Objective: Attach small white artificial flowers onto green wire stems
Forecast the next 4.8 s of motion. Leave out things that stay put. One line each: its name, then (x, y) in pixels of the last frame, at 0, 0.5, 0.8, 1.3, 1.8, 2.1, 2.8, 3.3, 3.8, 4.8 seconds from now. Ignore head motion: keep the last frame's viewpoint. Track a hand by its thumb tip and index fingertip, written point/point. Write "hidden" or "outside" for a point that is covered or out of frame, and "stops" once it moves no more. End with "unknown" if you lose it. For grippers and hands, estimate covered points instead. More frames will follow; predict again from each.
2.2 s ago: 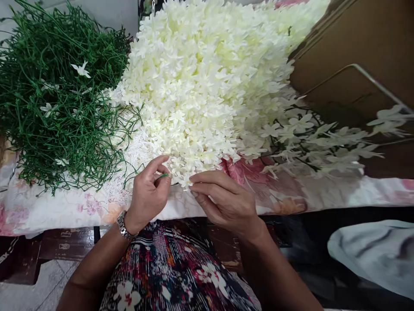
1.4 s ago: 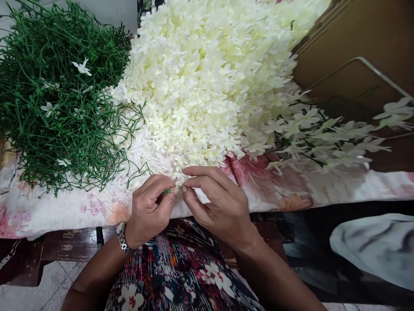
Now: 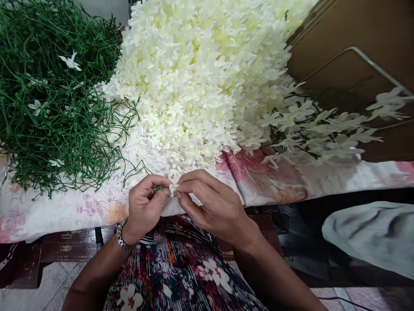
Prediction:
green wire stem: (160, 188) (161, 194) (164, 195) (166, 196) (161, 194) (159, 190) (157, 188) (161, 188) (165, 191) (171, 206)
small white artificial flower: (173, 189) (175, 190) (177, 190) (177, 191) (175, 193) (171, 190) (170, 187) (171, 185) (177, 186) (181, 197)
left hand: (167, 189)/(170, 185) (168, 194)/(178, 192) (171, 194)/(179, 192) (172, 196)/(176, 192) (170, 195)/(174, 191) (173, 201)/(171, 185) (167, 187)/(168, 185) (168, 187)/(171, 185) (174, 194)/(172, 185) (169, 205)/(181, 203)
right hand: (184, 193)/(179, 195) (183, 195)/(178, 196) (184, 195)/(178, 194) (183, 193)/(181, 195) (183, 196)/(177, 198) (181, 193)/(179, 200) (179, 187)/(179, 193) (178, 183)/(178, 192) (182, 190)/(181, 191) (184, 200)/(182, 199)

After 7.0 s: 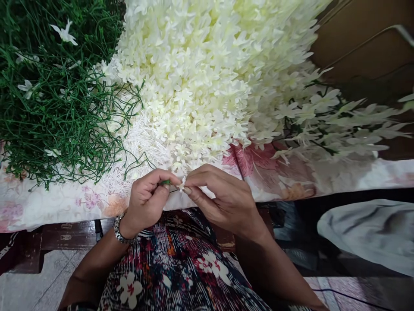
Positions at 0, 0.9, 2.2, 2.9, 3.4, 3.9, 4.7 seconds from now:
green wire stem: (166, 183) (164, 182) (169, 178) (168, 176) (170, 179) (165, 180) (157, 195)
small white artificial flower: (182, 186) (179, 184) (172, 183) (170, 179) (173, 183) (168, 181) (147, 194)
left hand: (170, 186)/(180, 184) (173, 186)/(173, 176) (170, 187)/(176, 193) (168, 184)/(175, 190) (170, 185)/(174, 188) (166, 183)/(169, 190) (169, 200)/(174, 193)
right hand: (190, 190)/(185, 190) (186, 188)/(184, 187) (180, 188)/(177, 191) (177, 185)/(173, 188) (181, 187)/(174, 185) (177, 189)/(168, 182) (167, 208)/(159, 202)

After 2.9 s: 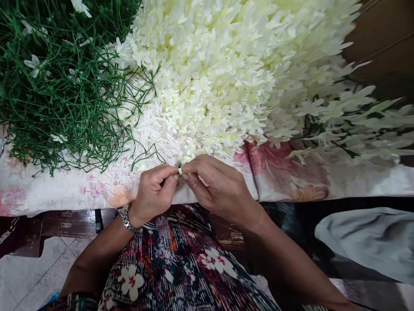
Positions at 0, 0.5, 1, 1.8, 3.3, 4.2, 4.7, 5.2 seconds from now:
green wire stem: (178, 168) (180, 172) (175, 173) (167, 186) (154, 172) (160, 179) (138, 177) (131, 170)
small white artificial flower: (180, 171) (184, 176) (178, 173) (156, 186) (147, 169) (149, 181) (128, 179) (121, 171)
small white artificial flower: hidden hidden hidden hidden (176, 175) (178, 179) (154, 175) (147, 169)
left hand: (178, 176)/(185, 183) (180, 178)/(184, 181) (176, 175)/(179, 183) (180, 192)/(186, 185) (175, 174)/(172, 178) (172, 182)/(173, 180) (148, 175)/(147, 175) (143, 168)/(140, 170)
right hand: (188, 177)/(184, 180) (192, 180)/(186, 178) (188, 182)/(179, 174) (177, 201)/(170, 194) (195, 185)/(190, 171) (185, 179)/(185, 183) (192, 164)/(188, 166) (164, 173)/(162, 175)

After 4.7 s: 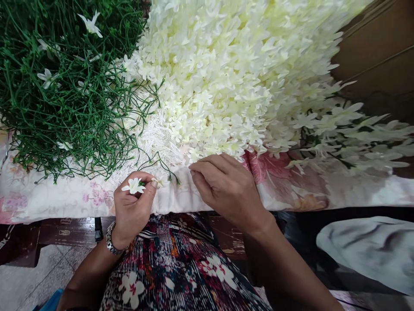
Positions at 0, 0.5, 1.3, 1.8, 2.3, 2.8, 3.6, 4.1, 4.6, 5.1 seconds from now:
green wire stem: (144, 184) (136, 177) (138, 175) (158, 185) (162, 190) (156, 182) (164, 183) (178, 192) (180, 196) (178, 191)
small white artificial flower: (134, 186) (127, 178) (127, 178) (151, 195) (153, 204) (145, 183) (152, 183) (163, 204) (171, 204) (172, 197)
small white artificial flower: (160, 182) (152, 176) (156, 171) (171, 178) (177, 183) (174, 184) (181, 184) (189, 189) (186, 191) (182, 190)
left hand: (154, 182)/(153, 182) (148, 175)/(145, 178) (152, 170)/(150, 172) (167, 184)/(169, 177) (170, 192)/(176, 184) (167, 182)/(168, 183) (169, 182)/(176, 184) (172, 196)/(193, 187) (168, 203)/(192, 198) (169, 201)/(174, 207)
right hand: (197, 172)/(193, 174) (169, 181)/(167, 182) (179, 188)/(176, 188) (180, 181)/(179, 182) (184, 185)/(183, 186) (186, 192)/(180, 184) (187, 188)/(183, 187) (199, 199)/(190, 193) (200, 197)/(194, 202) (196, 192)/(189, 198)

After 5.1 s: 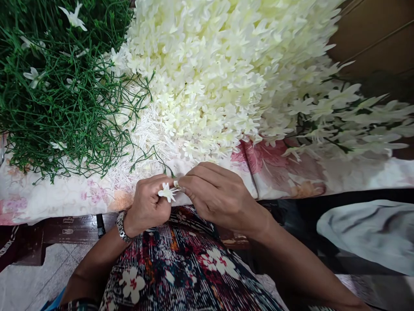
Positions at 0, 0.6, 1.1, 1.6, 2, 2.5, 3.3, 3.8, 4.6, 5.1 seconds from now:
green wire stem: (172, 186) (171, 186) (170, 186) (176, 190) (176, 188) (171, 184) (162, 176) (164, 178) (174, 191) (179, 191)
small white artificial flower: (167, 192) (164, 189) (161, 190) (168, 195) (169, 194) (172, 194) (155, 173) (159, 176) (161, 192) (169, 196)
small white artificial flower: (176, 184) (177, 183) (181, 185) (182, 188) (179, 188) (178, 188) (179, 175) (181, 177) (184, 189) (185, 185)
left hand: (164, 196)/(169, 202) (170, 190)/(174, 198) (172, 191)/(179, 195) (172, 194)/(184, 196) (169, 194)/(178, 198) (165, 196)/(169, 200) (179, 181)/(175, 196) (179, 182)/(172, 198) (178, 191)/(184, 196) (177, 193)/(189, 192)
right hand: (189, 185)/(183, 192) (188, 190)/(179, 183) (195, 191)/(188, 187) (190, 191)/(187, 193) (186, 189)/(183, 192) (184, 187)/(179, 190) (194, 185)/(185, 165) (192, 179)/(186, 180) (204, 195)/(192, 191) (197, 190)/(189, 190)

